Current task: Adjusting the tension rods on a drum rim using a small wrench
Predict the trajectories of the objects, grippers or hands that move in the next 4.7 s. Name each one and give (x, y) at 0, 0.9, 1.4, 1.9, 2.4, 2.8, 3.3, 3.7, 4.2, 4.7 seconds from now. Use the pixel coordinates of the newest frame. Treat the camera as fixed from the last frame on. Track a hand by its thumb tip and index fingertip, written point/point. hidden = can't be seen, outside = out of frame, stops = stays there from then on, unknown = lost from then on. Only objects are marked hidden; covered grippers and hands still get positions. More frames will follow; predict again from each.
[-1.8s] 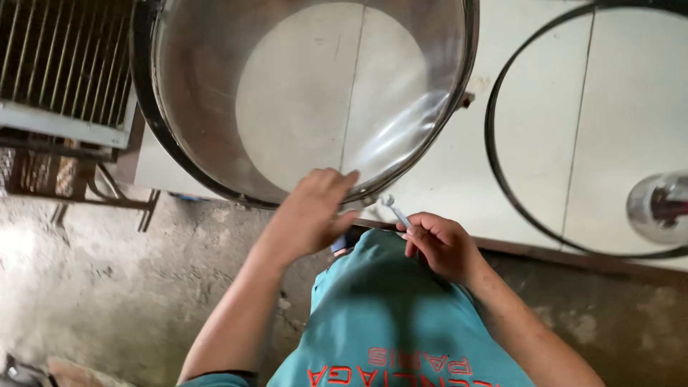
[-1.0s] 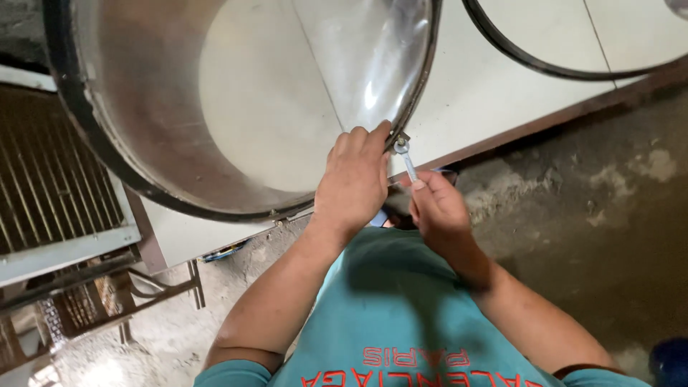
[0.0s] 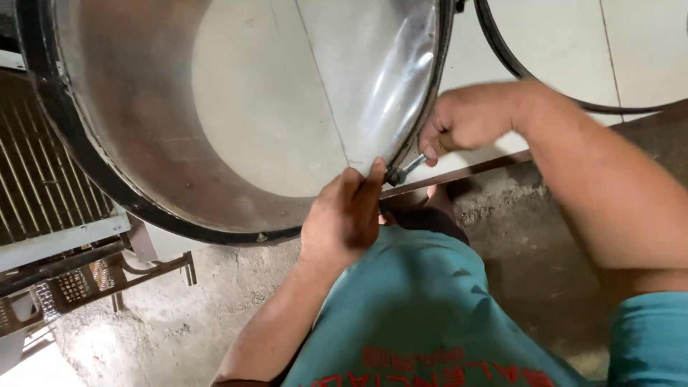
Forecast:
small silver wrench: (417, 162) (402, 209) (399, 205) (424, 161) (423, 203) (404, 213) (403, 201) (428, 176) (450, 170) (408, 200)
right hand: (427, 153)/(431, 163) (405, 225)/(404, 194) (399, 220)/(405, 193) (439, 152)/(416, 161) (433, 219)/(421, 196) (408, 223)/(402, 194) (405, 217)/(406, 188) (441, 182)/(420, 172) (474, 184)/(452, 162) (416, 218)/(409, 189)

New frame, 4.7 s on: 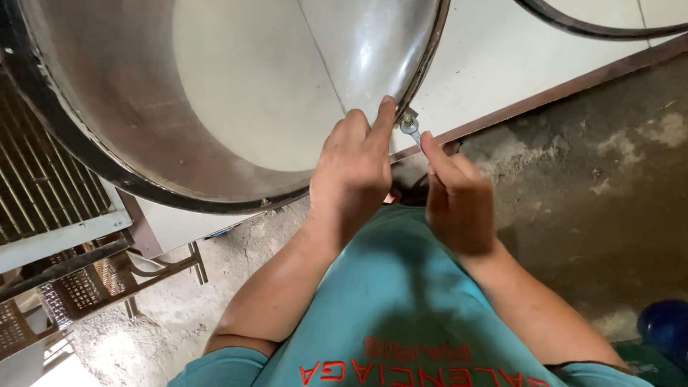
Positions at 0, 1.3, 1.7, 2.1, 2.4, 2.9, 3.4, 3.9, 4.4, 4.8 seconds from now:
small silver wrench: (423, 147) (433, 137) (421, 146) (424, 142) (426, 138) (435, 141) (427, 143) (424, 147) (438, 64) (432, 126)
left hand: (370, 139)/(388, 100) (363, 135)/(389, 96) (363, 136)/(388, 97) (365, 131)/(386, 90) (375, 132)/(390, 91) (383, 132)/(393, 96) (383, 134)/(388, 99) (386, 130)/(384, 89) (371, 137)/(379, 93) (364, 123)/(384, 84)
right hand: (434, 167)/(423, 135) (450, 154)/(438, 135) (433, 170)/(421, 144) (427, 155)/(420, 135) (443, 156)/(426, 135) (449, 162)/(440, 136) (439, 162)/(429, 135) (430, 160)/(428, 128) (475, 17)/(439, 55) (447, 144)/(435, 120)

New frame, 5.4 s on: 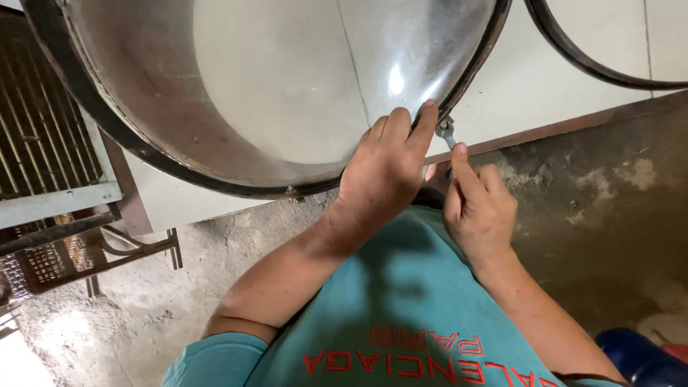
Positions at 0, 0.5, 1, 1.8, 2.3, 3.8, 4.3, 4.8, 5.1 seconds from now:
small silver wrench: (455, 154) (473, 127) (495, 95) (446, 157) (442, 159) (461, 145) (459, 145) (505, 95) (461, 148)
left hand: (406, 135)/(433, 101) (436, 159)/(426, 105) (402, 150)/(423, 107) (404, 140)/(425, 105) (400, 136)/(433, 97) (408, 135)/(438, 100) (404, 132)/(433, 99) (402, 141)/(423, 108) (396, 138)/(427, 105)
right hand: (462, 172)/(456, 150) (487, 136)/(465, 126) (510, 89)/(498, 86) (449, 178)/(451, 145) (438, 173)/(441, 148) (471, 154)/(459, 138) (465, 154)/(453, 139) (536, 94)/(494, 88) (470, 152)/(459, 137)

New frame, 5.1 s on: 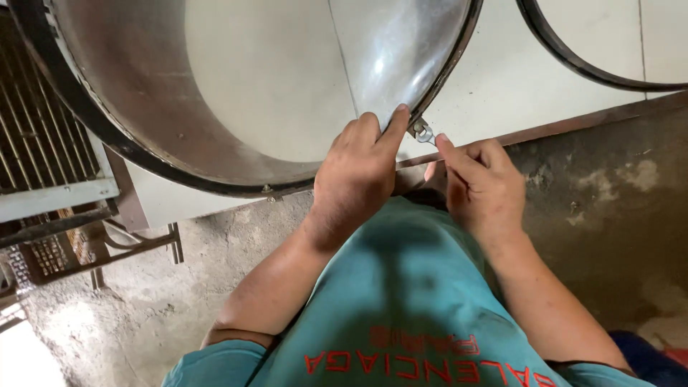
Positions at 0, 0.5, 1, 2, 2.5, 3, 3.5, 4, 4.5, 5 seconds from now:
small silver wrench: (443, 151) (423, 158) (444, 126) (425, 155) (420, 147) (437, 95) (432, 145) (408, 150) (428, 95) (414, 142)
left hand: (373, 141)/(404, 108) (370, 141)/(399, 107) (370, 137)/(398, 103) (373, 140)/(394, 108) (372, 142)/(388, 105) (375, 142)/(388, 103) (367, 139)/(388, 106) (363, 134)/(383, 98) (378, 160)/(371, 106) (422, 173)/(419, 194)
right hand: (452, 154)/(440, 139) (429, 188)/(425, 142) (460, 141)/(429, 126) (431, 170)/(420, 136) (425, 163)/(413, 131) (463, 97)/(416, 103) (441, 153)/(425, 133) (408, 155)/(410, 140) (432, 92)/(427, 90) (414, 153)/(411, 143)

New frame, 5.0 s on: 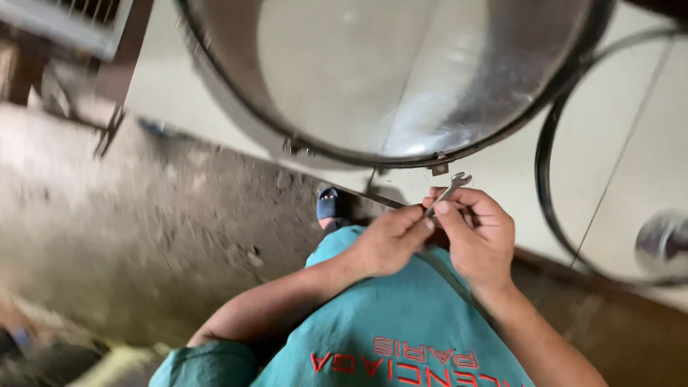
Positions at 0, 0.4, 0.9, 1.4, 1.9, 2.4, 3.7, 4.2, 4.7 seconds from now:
small silver wrench: (443, 197) (414, 198) (399, 183) (409, 183) (444, 192) (479, 181) (426, 189) (498, 141) (404, 203)
left hand: (432, 223)/(419, 238) (397, 212)/(399, 209) (379, 196)/(381, 203) (390, 194)/(398, 198) (450, 217)/(458, 210) (497, 190)/(505, 181) (417, 215)/(430, 209) (507, 134)/(525, 128) (403, 222)/(401, 218)
right hand: (440, 205)/(442, 196) (558, 88)/(544, 87) (526, 75)/(509, 74) (527, 75)/(506, 74) (523, 85)/(503, 85) (520, 78)/(500, 76) (527, 81)/(505, 81) stops

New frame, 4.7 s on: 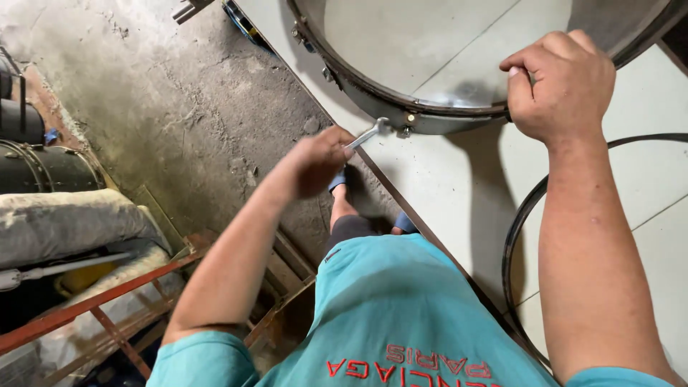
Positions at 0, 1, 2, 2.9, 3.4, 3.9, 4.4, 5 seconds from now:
small silver wrench: (360, 140) (395, 139) (381, 142) (386, 119) (421, 158) (415, 155) (383, 124) (388, 132)
left hand: (349, 154)/(351, 154) (387, 146)/(397, 151) (369, 149)/(375, 157) (383, 120)/(387, 124) (423, 147)/(419, 150) (411, 160)/(424, 152) (380, 128)/(391, 116) (389, 130)/(389, 125)

